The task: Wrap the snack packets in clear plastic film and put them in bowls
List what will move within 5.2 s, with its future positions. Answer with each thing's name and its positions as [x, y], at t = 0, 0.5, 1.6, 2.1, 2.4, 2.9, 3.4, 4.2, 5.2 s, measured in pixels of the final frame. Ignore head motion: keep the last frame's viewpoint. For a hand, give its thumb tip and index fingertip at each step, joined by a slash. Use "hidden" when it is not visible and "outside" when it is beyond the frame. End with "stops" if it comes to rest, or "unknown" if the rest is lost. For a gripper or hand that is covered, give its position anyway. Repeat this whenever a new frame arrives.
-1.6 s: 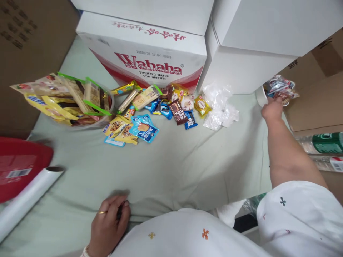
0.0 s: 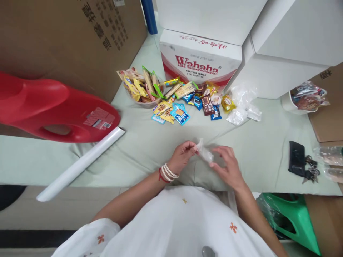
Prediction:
clear plastic film sheet: [205, 153] [201, 155] [194, 145] [192, 148] [191, 147] [192, 141] [192, 144] [190, 147] [194, 150]
left hand: [199, 146]/[197, 150] [197, 147]/[192, 148] [188, 147]/[184, 149] [183, 141]/[180, 145] [184, 141]/[181, 145] [184, 159]/[181, 155] [189, 151]/[187, 156] [178, 150]/[177, 148] [186, 155]/[187, 140]
right hand: [210, 162]/[210, 155] [207, 148]/[207, 152] [206, 145]/[205, 148] [206, 148]/[208, 149] [185, 167]/[185, 159] [192, 153]/[191, 157] [197, 150]/[196, 155] [197, 148]/[195, 144] [199, 155]/[198, 149]

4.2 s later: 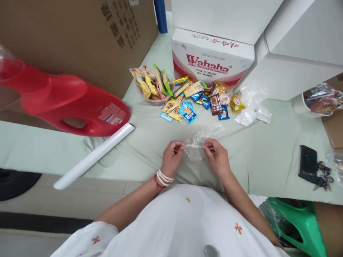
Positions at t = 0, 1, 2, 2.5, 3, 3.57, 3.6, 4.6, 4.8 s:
dark brown snack packets: [215, 105] [215, 105] [215, 105] [213, 101] [203, 81] [244, 138] [245, 142] stops
left hand: [185, 148]/[184, 146] [193, 153]/[194, 138] [191, 145]/[194, 138] [188, 148]/[187, 133] [187, 147]/[187, 133] [184, 151]/[187, 138] stops
right hand: [204, 147]/[202, 143] [206, 153]/[204, 148] [215, 131]/[213, 133] [214, 107]/[221, 104] [207, 91]/[209, 82] [247, 146]/[247, 138] [248, 150]/[249, 141] [244, 151]/[250, 142] [244, 151]/[248, 141]

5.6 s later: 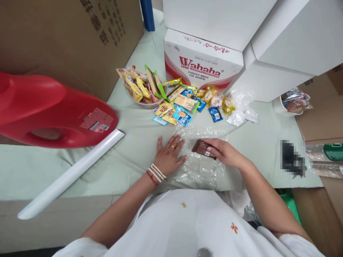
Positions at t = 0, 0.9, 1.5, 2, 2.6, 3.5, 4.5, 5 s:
clear plastic film sheet: [198, 157] [196, 155] [200, 144] [198, 144] [195, 147] [205, 145] [271, 108] [261, 102]
dark brown snack packets: [204, 148] [198, 149] [198, 149] [198, 149] [194, 148] [203, 145] [270, 108] [261, 102]
left hand: [186, 156]/[186, 141] [164, 156]/[178, 147] [181, 150]/[180, 154] [180, 140]/[174, 122] [175, 142]/[175, 143] [198, 146]/[193, 140] [171, 157]/[170, 149] [170, 160]/[171, 153]
right hand: [211, 148]/[204, 140] [216, 173]/[211, 173] [216, 143]/[214, 147] [197, 130]/[193, 123] [201, 155]/[188, 151] [213, 147]/[212, 147] [272, 109]/[271, 105] [258, 110]/[258, 112]

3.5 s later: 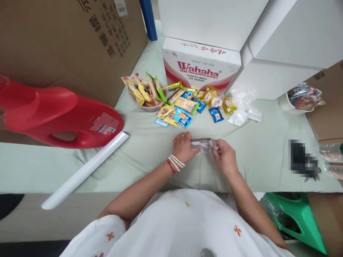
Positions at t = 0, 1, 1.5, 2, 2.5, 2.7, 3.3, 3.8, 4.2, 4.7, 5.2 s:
clear plastic film sheet: [204, 145] [274, 105] [263, 99] stops
dark brown snack packets: [202, 145] [274, 105] [263, 100] stops
clear plastic bowl: [148, 99] [148, 99] [148, 99] [148, 99] [148, 99] [148, 99] [167, 103] [197, 73] [198, 123] [221, 172] [275, 139]
bunch of assorted snack packets: [145, 90] [145, 90] [145, 90] [145, 90] [145, 90] [145, 90] [164, 90] [192, 100] stops
clear plastic film sheet: [238, 118] [238, 118] [238, 118] [238, 118] [238, 118] [238, 118] [262, 148] [255, 152] [251, 150] [226, 145] [226, 145]
left hand: [198, 146]/[193, 140] [170, 157]/[170, 149] [170, 160]/[171, 154] [175, 158]/[177, 158] [173, 158]/[174, 158] [163, 136]/[165, 134] [173, 110]/[171, 113] [181, 77]/[181, 78] [176, 123]/[177, 128] [204, 172]/[207, 175] [221, 141]/[220, 141]
right hand: [213, 147]/[211, 147] [276, 106]/[275, 103] [261, 108]/[261, 110] [261, 115]/[261, 114] [260, 117]/[262, 115] [251, 117]/[253, 116] [262, 151]/[261, 149] [254, 154]/[253, 154] [250, 151]/[250, 152] [231, 180]/[223, 167] [272, 146]/[271, 147]

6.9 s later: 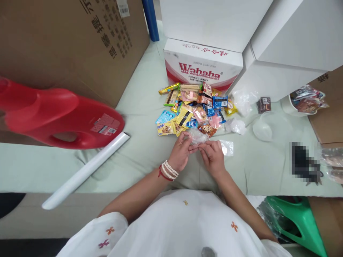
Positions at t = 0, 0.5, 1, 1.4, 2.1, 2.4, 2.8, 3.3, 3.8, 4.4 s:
clear plastic film sheet: [198, 137] [198, 142] [205, 146] [203, 147] [204, 152] [207, 151] [201, 156] [198, 158] [199, 160] [203, 167]
left hand: [194, 135]/[189, 137] [202, 146]/[198, 147] [192, 141]/[191, 144] [183, 138]/[179, 142] [189, 142]/[188, 151] [193, 146]/[190, 151] [187, 153]/[186, 158] [177, 147]/[174, 153] [167, 156]/[162, 152] [183, 175]/[184, 154]
right hand: [201, 149]/[199, 147] [204, 145]/[203, 146] [221, 139]/[223, 143] [220, 142]/[222, 146] [221, 146]/[220, 149] [226, 146]/[227, 150] [233, 148]/[223, 151] [221, 156]/[222, 159] [235, 168]/[234, 166] [226, 160]/[222, 156]

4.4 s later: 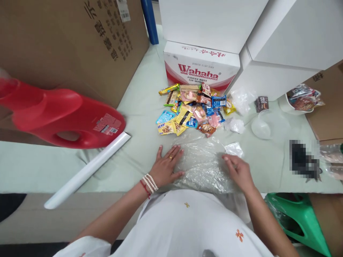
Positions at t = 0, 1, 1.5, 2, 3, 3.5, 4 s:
clear plastic film sheet: [203, 164] [198, 168] [198, 168] [198, 168] [197, 167] [200, 161] [202, 155]
red-brown snack packet: [206, 128] [220, 124] [196, 160] [198, 160] hidden hidden hidden
yellow snack packet with black stripe: [184, 116] [184, 116] [184, 116] [185, 114] [200, 160] stops
left hand: [183, 173]/[184, 152] [184, 175]/[182, 151] [182, 174]/[181, 149] [182, 175]/[181, 149] [168, 193]/[178, 186] [174, 158]/[173, 162] [178, 161]/[189, 156]
right hand: [226, 157]/[222, 154] [219, 129]/[223, 117] [197, 170]/[194, 157] [189, 126]/[179, 120] [211, 197]/[208, 181] [221, 167]/[218, 168] [217, 153]/[216, 152]

